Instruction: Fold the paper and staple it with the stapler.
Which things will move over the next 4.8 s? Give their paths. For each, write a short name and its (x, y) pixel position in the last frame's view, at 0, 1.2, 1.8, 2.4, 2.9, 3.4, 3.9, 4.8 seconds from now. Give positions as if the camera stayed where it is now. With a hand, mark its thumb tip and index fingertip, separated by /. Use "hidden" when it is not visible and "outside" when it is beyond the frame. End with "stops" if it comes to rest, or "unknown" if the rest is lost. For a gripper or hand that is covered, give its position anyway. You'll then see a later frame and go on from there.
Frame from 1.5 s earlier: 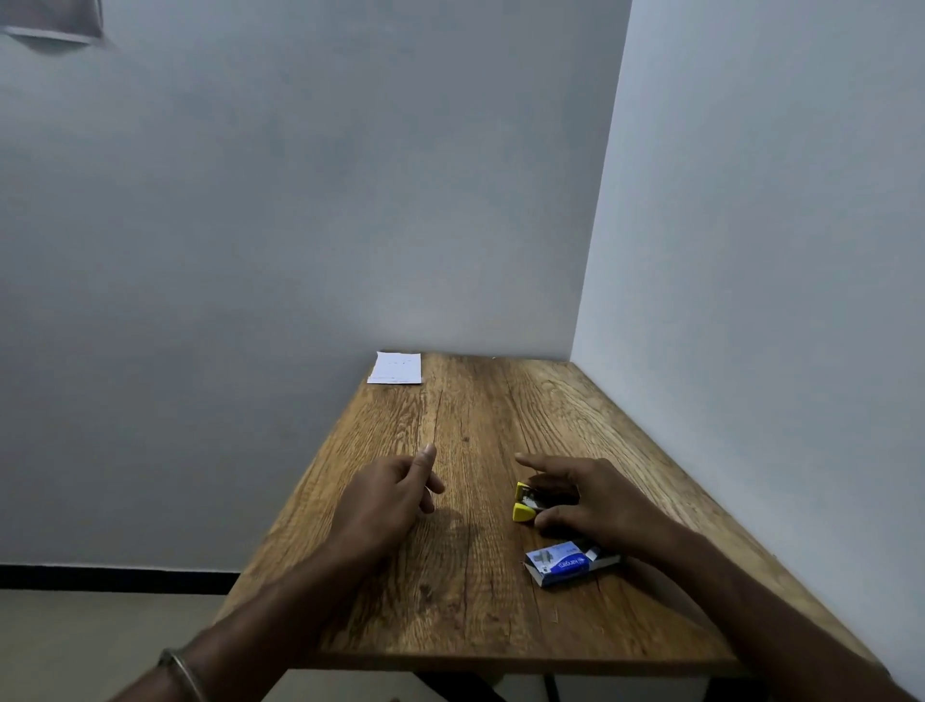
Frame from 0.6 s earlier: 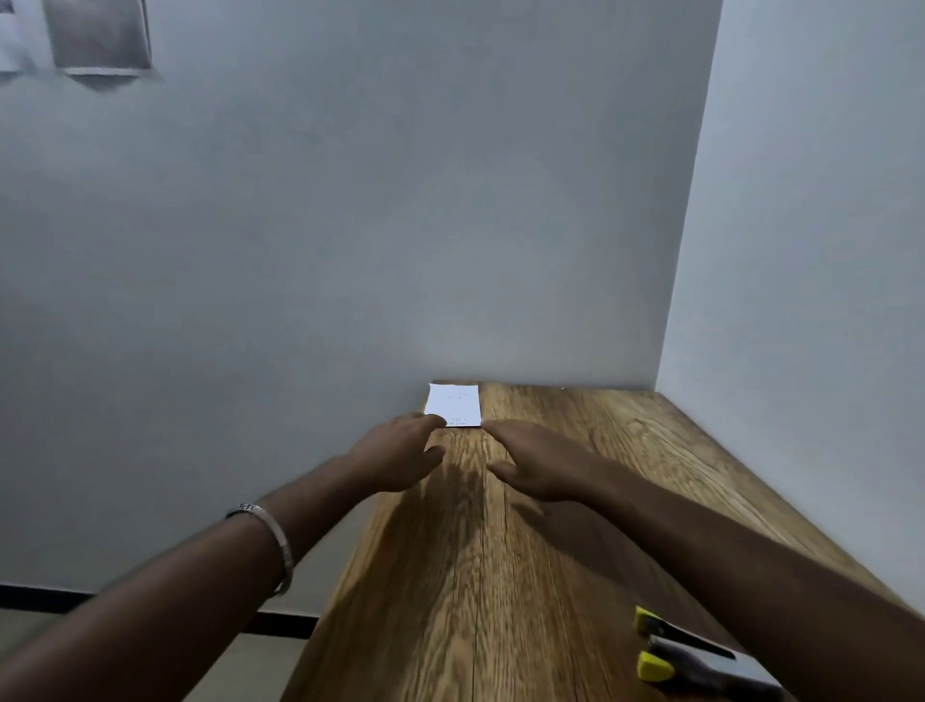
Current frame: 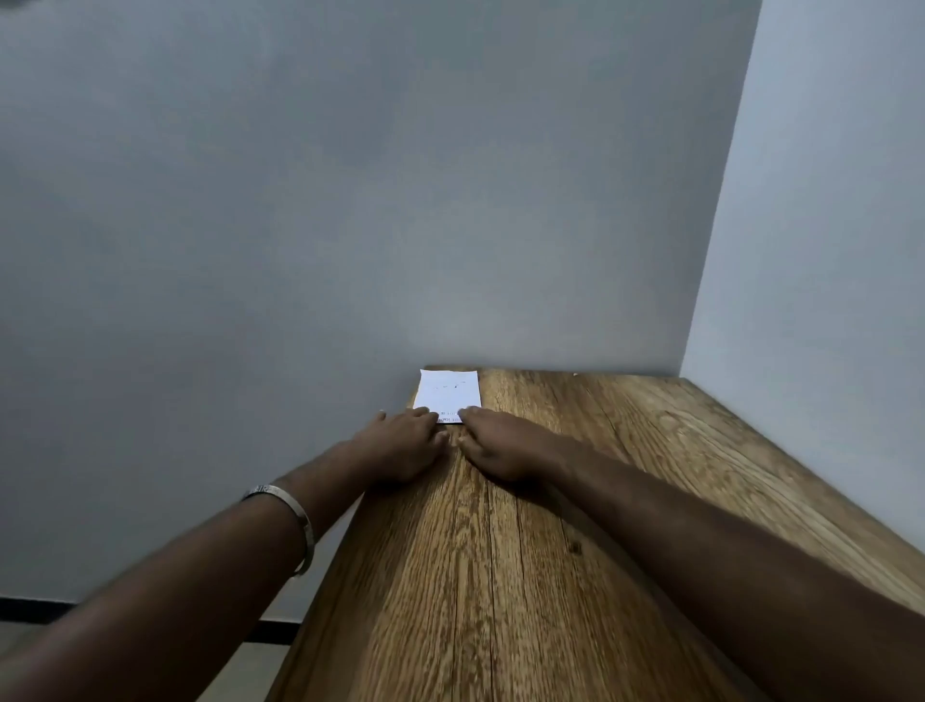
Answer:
white paper sheet: (448, 395) outside (459, 690) (459, 654) (457, 637) (454, 640) (455, 645) (462, 635)
left hand: (447, 430)/(434, 428) outside outside outside/(424, 685) (411, 686)/(416, 631) outside/(504, 683) outside/(443, 664) (362, 636)/outside
right hand: (461, 437)/(464, 422) outside outside outside/(501, 671) (519, 679)/(501, 644) outside/(441, 701) outside (510, 700)/(521, 692)

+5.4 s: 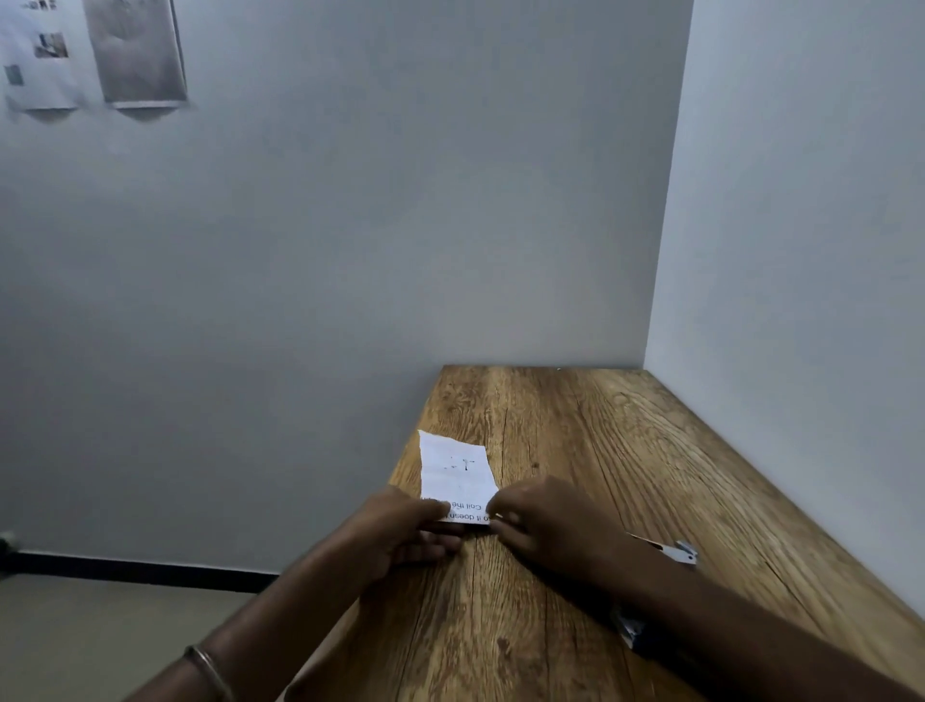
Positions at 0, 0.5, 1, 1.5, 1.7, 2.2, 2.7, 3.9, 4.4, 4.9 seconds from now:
white paper sheet: (457, 478) (466, 464) (473, 454) (483, 448) (490, 465) (489, 463) (488, 461) (495, 474) (481, 470) (486, 478)
yellow-tipped stapler: (668, 551) (611, 543) (614, 532) (563, 524) (558, 515) (563, 506) (559, 506) (563, 510) (610, 504) (614, 551)
left hand: (449, 513)/(447, 520) (456, 500)/(454, 507) (481, 496)/(481, 505) (498, 491)/(502, 504) (498, 494)/(506, 506) (506, 496)/(508, 504) (510, 491)/(513, 500) (506, 492)/(508, 500) (486, 490)/(488, 500) (480, 496)/(482, 507)
right hand: (491, 516)/(491, 513) (602, 543)/(594, 509) (597, 549)/(587, 520) (539, 488)/(530, 514) (530, 479)/(521, 504) (524, 476)/(518, 487) (525, 478)/(521, 483) (538, 475)/(521, 489) (603, 515)/(585, 482) (619, 575)/(596, 531)

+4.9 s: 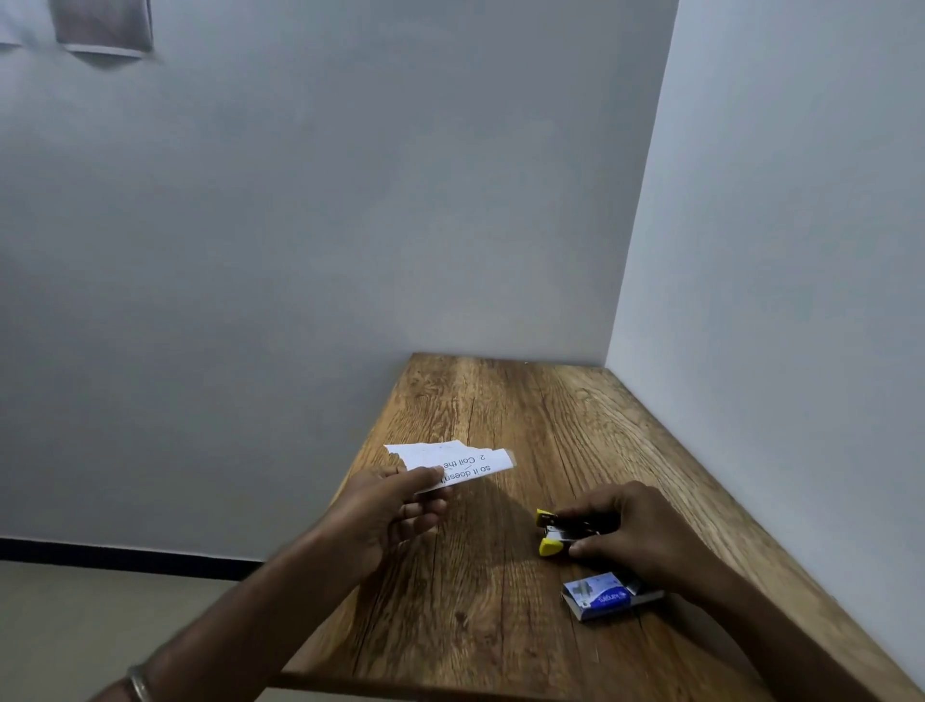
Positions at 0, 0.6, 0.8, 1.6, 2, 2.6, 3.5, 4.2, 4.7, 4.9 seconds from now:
white paper sheet: (451, 462) (446, 471) (434, 474) (413, 483) (417, 477) (423, 426) (424, 377) stops
left hand: (445, 478)/(446, 489) (435, 484)/(437, 493) (424, 487)/(425, 503) (376, 496)/(379, 481) (395, 512)/(406, 504) (414, 462)/(396, 474) (413, 399)/(401, 410) (412, 398)/(408, 389) (452, 446)/(453, 412) (478, 488)/(478, 452)
right hand: (571, 556)/(553, 515) (524, 497)/(514, 460) (469, 503)/(456, 467) (427, 518)/(418, 509) (430, 521)/(425, 516) (438, 468)/(440, 470) (434, 411)/(432, 391) (432, 415)/(440, 385) (488, 439)/(485, 416) (531, 479)/(523, 448)

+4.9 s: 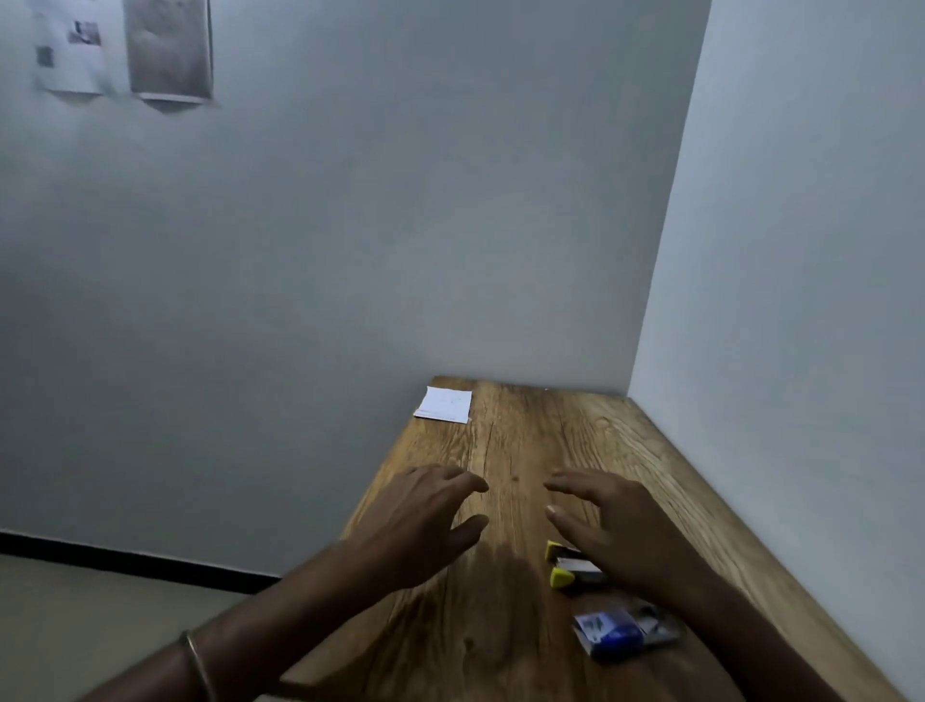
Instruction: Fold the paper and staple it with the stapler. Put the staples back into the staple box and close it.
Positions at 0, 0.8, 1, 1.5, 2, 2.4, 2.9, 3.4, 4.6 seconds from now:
blue staple box: (622, 631) (621, 624) (615, 626) (606, 631) (607, 633) (604, 631) (605, 631) (605, 630) (597, 630)
small strip of staples: (653, 570) (653, 570) (653, 570) (653, 570) (648, 565) (657, 630) hidden hidden hidden
left hand: (493, 513)/(494, 477) (606, 665)/(588, 584) (606, 662)/(593, 602) (584, 646)/(582, 599) stops
right hand: (545, 507)/(539, 476) (682, 634)/(666, 582) (675, 637)/(662, 582) (687, 601)/(679, 562) (653, 566)/(648, 559) (661, 633)/(651, 615) (667, 640)/(654, 616) (665, 668)/(654, 609) (650, 651)/(623, 612)

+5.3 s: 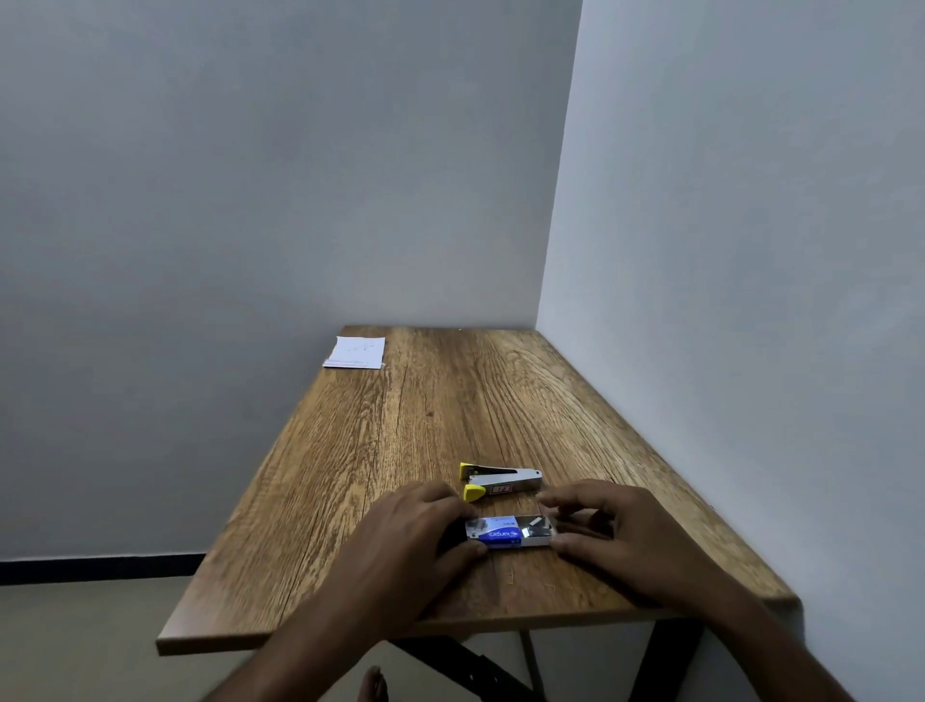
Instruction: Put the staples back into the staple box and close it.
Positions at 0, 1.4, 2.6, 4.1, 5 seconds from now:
blue staple box: (507, 531) (503, 531) (493, 533) (500, 466) (495, 461)
left hand: (488, 540)/(487, 502) (486, 541)/(486, 505) (486, 542)/(485, 506) (496, 474)/(490, 449) (485, 477)/(483, 444)
right hand: (554, 541)/(538, 498) (530, 519)/(521, 512) (521, 541)/(513, 520) (519, 474)/(511, 455) (511, 474)/(502, 447)

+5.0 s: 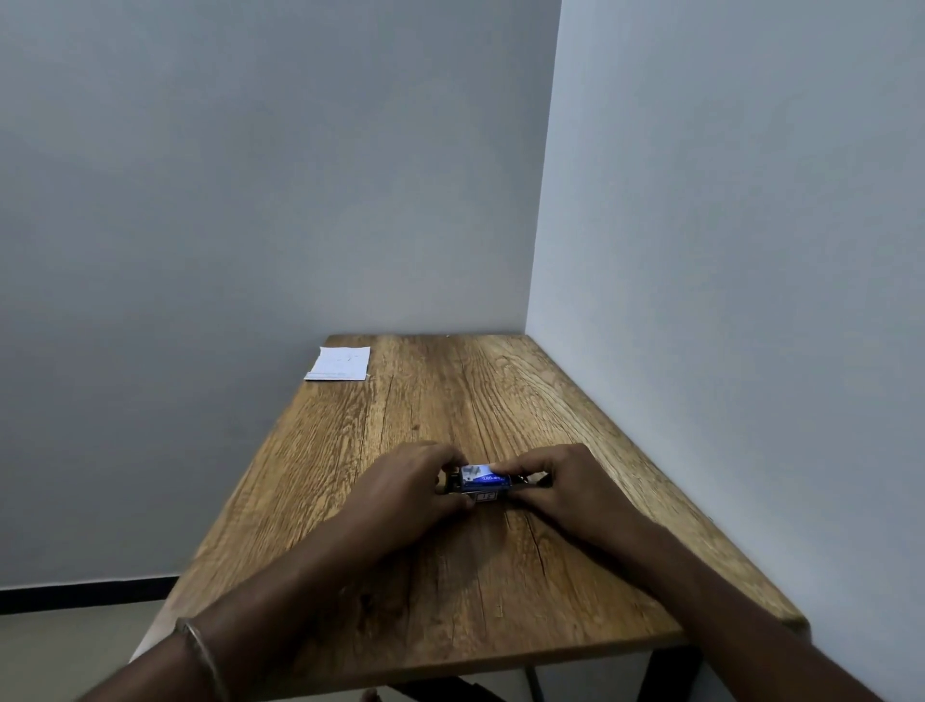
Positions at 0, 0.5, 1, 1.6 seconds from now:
yellow-tipped stapler: (487, 495) (477, 445) (481, 388) (480, 361)
blue staple box: (484, 478) (476, 433) (481, 381) (481, 354)
left hand: (473, 496)/(471, 460) (471, 442)/(465, 417) (475, 385)/(469, 371) (473, 357)/(467, 346)
right hand: (501, 491)/(491, 463) (490, 444)/(484, 422) (491, 390)/(486, 374) (492, 362)/(485, 350)

